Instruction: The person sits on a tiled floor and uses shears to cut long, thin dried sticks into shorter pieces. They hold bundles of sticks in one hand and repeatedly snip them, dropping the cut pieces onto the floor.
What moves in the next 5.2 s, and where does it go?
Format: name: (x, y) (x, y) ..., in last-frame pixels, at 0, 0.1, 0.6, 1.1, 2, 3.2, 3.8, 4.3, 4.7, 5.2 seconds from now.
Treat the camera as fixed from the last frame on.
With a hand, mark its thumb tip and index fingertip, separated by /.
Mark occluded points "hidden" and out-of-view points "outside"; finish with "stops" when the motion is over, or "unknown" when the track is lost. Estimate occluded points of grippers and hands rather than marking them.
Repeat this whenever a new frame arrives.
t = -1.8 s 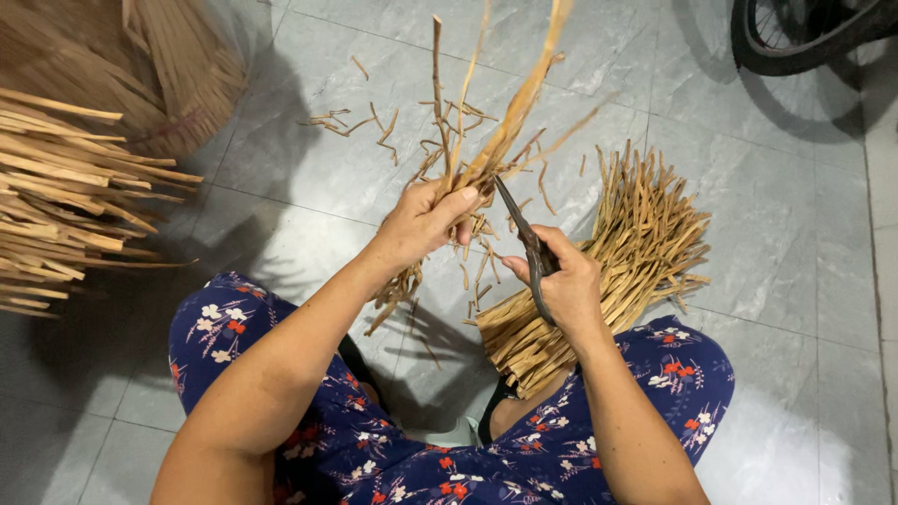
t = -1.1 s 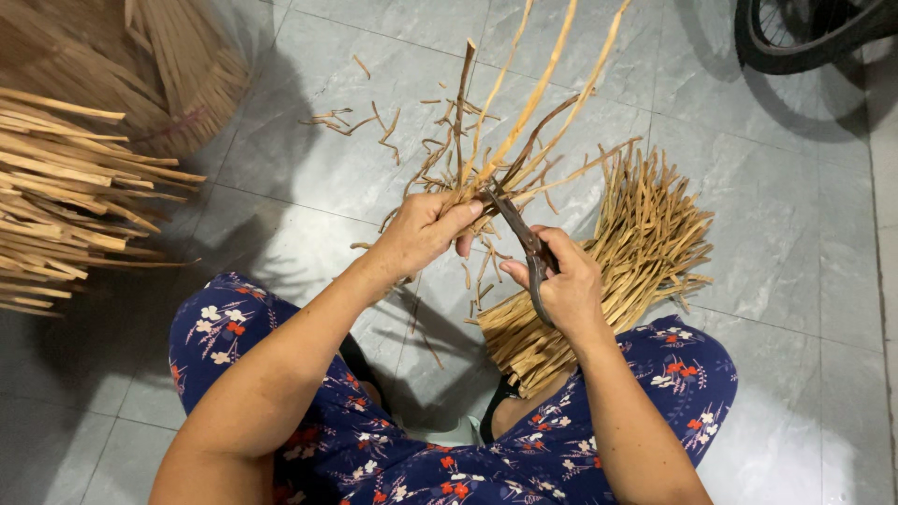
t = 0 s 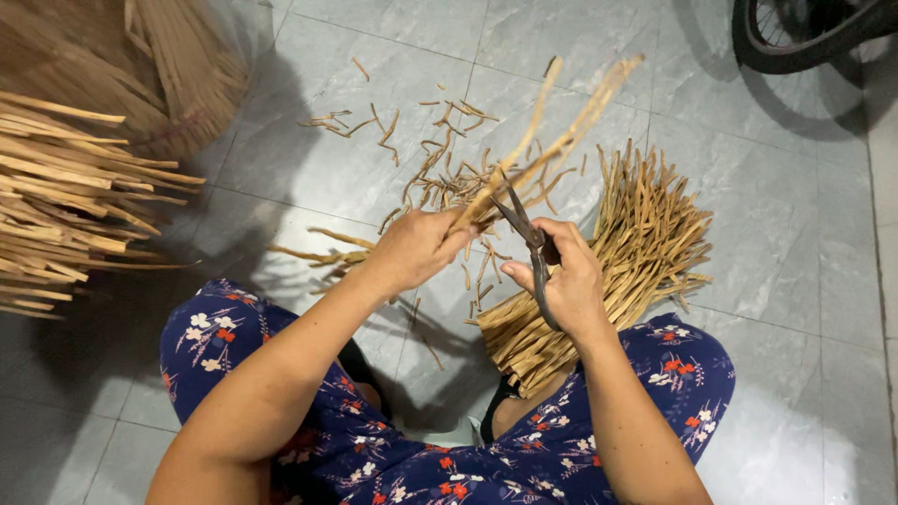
metal shears with dark handles: (532, 237) (530, 237) (538, 240) (574, 235) (579, 228) (617, 215) (524, 250) stops
small bunch of long dried sticks: (463, 217) (467, 225) (467, 216) (458, 213) (452, 221) (440, 221) (430, 208) (430, 223) (443, 238) (418, 223)
left hand: (472, 233)/(465, 233) (478, 236)/(468, 230) (471, 233)/(468, 220) (448, 235)/(456, 207) (438, 244)/(455, 212) (429, 241)/(435, 229) (422, 226)/(435, 207) (432, 245)/(449, 202) (439, 257)/(461, 221) (429, 235)/(440, 223)
right hand: (503, 266)/(535, 224) (503, 268)/(534, 225) (509, 265)/(533, 233) (538, 247)/(557, 218) (547, 242)/(560, 216) (582, 219)/(589, 211) (499, 271)/(517, 244) (501, 264)/(526, 232) (499, 269)/(519, 238) (499, 265)/(516, 242)

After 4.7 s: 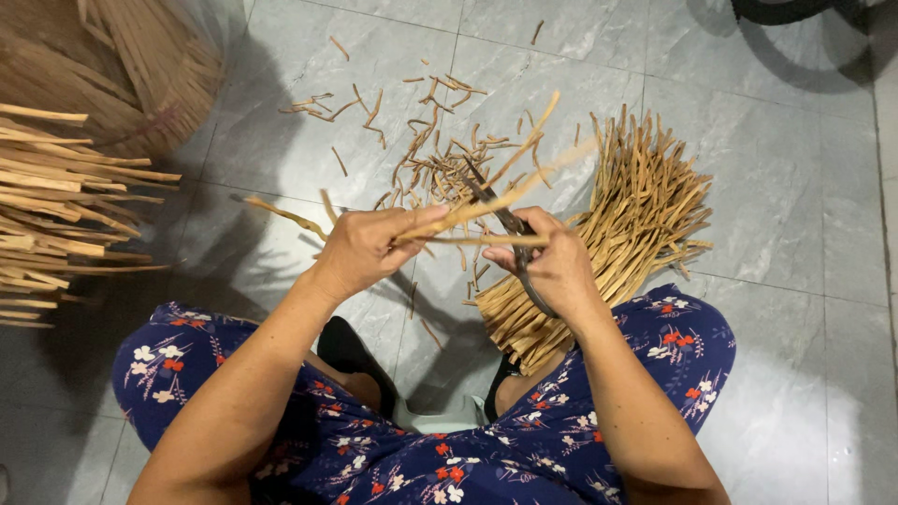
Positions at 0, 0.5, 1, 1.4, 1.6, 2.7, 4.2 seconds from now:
metal shears with dark handles: (512, 229) (517, 231) (518, 234) (544, 216) (537, 216) (527, 230) (548, 198)
small bunch of long dried sticks: (428, 224) (403, 210) (350, 181) (363, 193) (364, 192) (404, 224) (385, 161)
left hand: (426, 244)/(446, 206) (415, 222)/(427, 209) (363, 177)/(381, 170) (379, 190)/(386, 201) (381, 192)/(390, 198) (415, 239)/(421, 229) (407, 169)/(417, 173)
right hand: (488, 254)/(508, 220) (489, 250)/(506, 225) (491, 239)/(495, 224) (511, 225)/(520, 208) (504, 229)/(517, 206) (503, 244)/(504, 226) (517, 209)/(530, 189)

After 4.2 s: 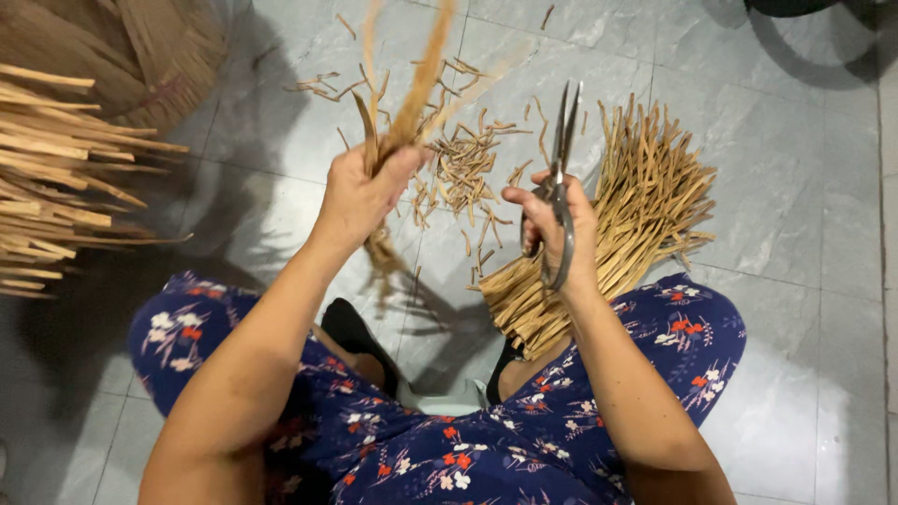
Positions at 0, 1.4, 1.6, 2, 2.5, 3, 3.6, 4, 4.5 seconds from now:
metal shears with dark handles: (557, 189) outside outside (691, 360) (640, 372) (673, 330) stops
small bunch of long dried sticks: (393, 147) (666, 163) (647, 169) (618, 231) (595, 247) hidden hidden hidden hidden
single flat dried stick: hidden hidden hidden hidden hidden hidden (592, 267) (660, 296) (663, 316)
left hand: (414, 156)/(425, 161) (692, 183)/(680, 173) (667, 190)/(656, 181) (605, 274)/(591, 237) (573, 286)/(558, 239) (584, 274)/(553, 225) (568, 267)/(547, 229) (561, 275)/(528, 229) (554, 273)/(517, 233)
right hand: (524, 200)/(537, 180) outside outside/(895, 208) (664, 372)/(669, 377) (615, 392)/(620, 395) (614, 278)/(609, 274) (595, 253)/(598, 261) (680, 285)/(681, 281) (661, 316)/(668, 312)

